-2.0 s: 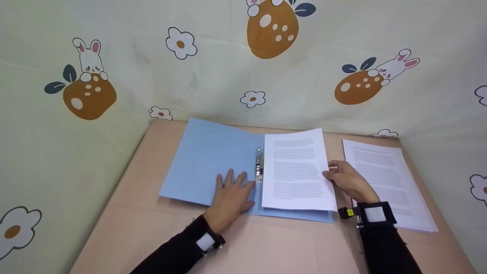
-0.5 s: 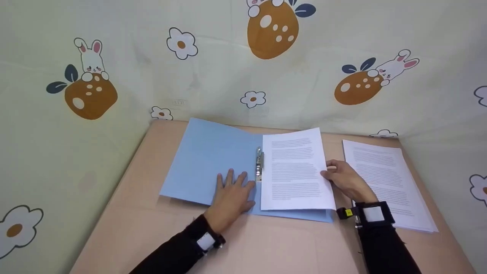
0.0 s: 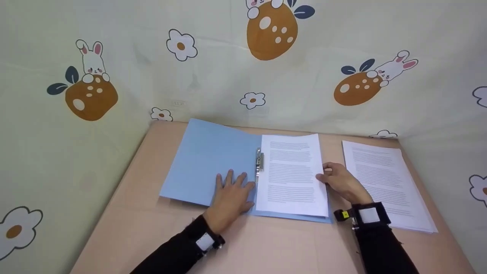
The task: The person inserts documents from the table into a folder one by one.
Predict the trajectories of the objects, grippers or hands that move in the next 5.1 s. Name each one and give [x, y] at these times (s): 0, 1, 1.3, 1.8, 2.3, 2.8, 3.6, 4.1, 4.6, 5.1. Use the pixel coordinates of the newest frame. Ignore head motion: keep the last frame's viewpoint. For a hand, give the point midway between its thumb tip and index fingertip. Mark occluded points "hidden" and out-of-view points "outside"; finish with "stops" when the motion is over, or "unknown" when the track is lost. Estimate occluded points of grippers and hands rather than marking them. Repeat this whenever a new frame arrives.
white sheet with dense text: [383, 183] [383, 183] [383, 183] [383, 183] [383, 183] [382, 181] [375, 173] [373, 165] [350, 165] [325, 169]
right hand: [315, 175] [322, 170] [351, 165] [388, 184] [390, 186] [394, 184] [404, 172] [402, 166] [380, 161] [354, 163]

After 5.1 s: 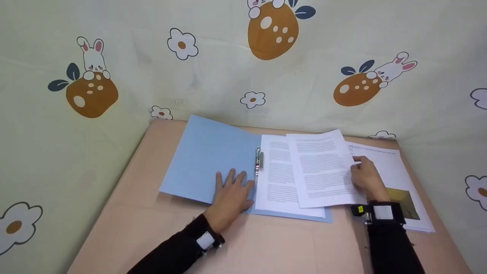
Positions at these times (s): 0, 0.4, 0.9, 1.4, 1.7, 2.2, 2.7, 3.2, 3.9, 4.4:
white sheet with dense text: [324, 169] [311, 169] [301, 169] [294, 170] [292, 171] stops
right hand: [353, 163] [338, 166] [324, 166] [317, 168] [316, 168] [316, 170] [315, 171] [321, 172] [362, 171] [390, 184]

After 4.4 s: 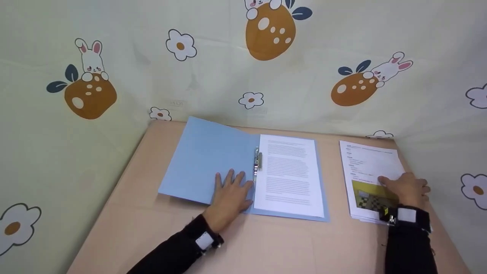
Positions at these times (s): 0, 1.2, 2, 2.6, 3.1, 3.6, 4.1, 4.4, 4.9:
white sheet with color photo: [380, 182] [380, 182] [365, 179] [359, 178] stops
stack of printed papers: [380, 183] [380, 183] [365, 180] [359, 179] stops
right hand: [388, 183] [402, 189] [388, 186] [381, 185] [380, 184] [382, 184] [386, 184] [387, 185] [392, 180]

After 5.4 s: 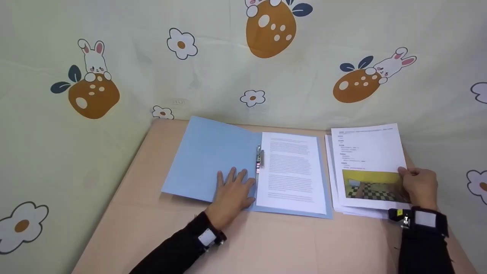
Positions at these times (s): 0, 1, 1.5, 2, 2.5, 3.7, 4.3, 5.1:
white sheet with color photo: [371, 166] [336, 164] [316, 166] [302, 166] [293, 168] stops
right hand: [399, 174] [364, 171] [344, 172] [329, 169] [320, 171] [320, 174] [339, 171] [369, 179]

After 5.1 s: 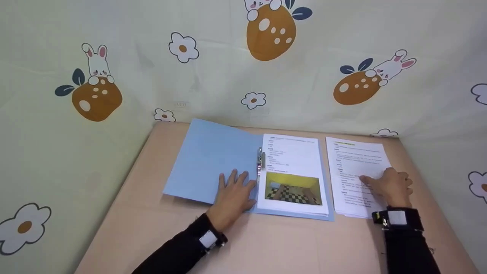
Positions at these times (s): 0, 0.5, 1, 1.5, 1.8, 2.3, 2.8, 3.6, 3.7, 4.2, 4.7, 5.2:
white sheet with highlighted heading: [364, 177] [364, 177] [363, 177] [363, 176] [362, 176] [363, 174] [365, 166] [347, 160] [342, 160] [324, 163] [312, 166] [304, 168]
right hand: [371, 181] [373, 182] [375, 181] [377, 180] [381, 181] [392, 176] [395, 170] [376, 164] [372, 164] [350, 165] [338, 167] [329, 169]

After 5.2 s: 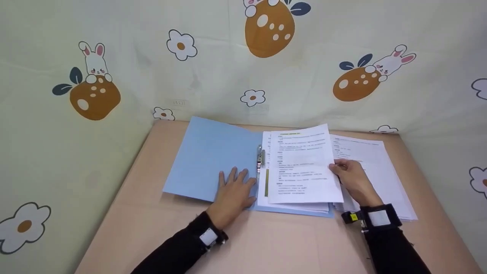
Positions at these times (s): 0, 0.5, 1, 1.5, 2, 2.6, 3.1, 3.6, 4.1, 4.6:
white sheet with highlighted heading: [304, 165] [296, 167] [293, 168] stops
right hand: [329, 166] [324, 167] [320, 168] [319, 169] [319, 171] [329, 172] [355, 169] [369, 180] [370, 181] [374, 181]

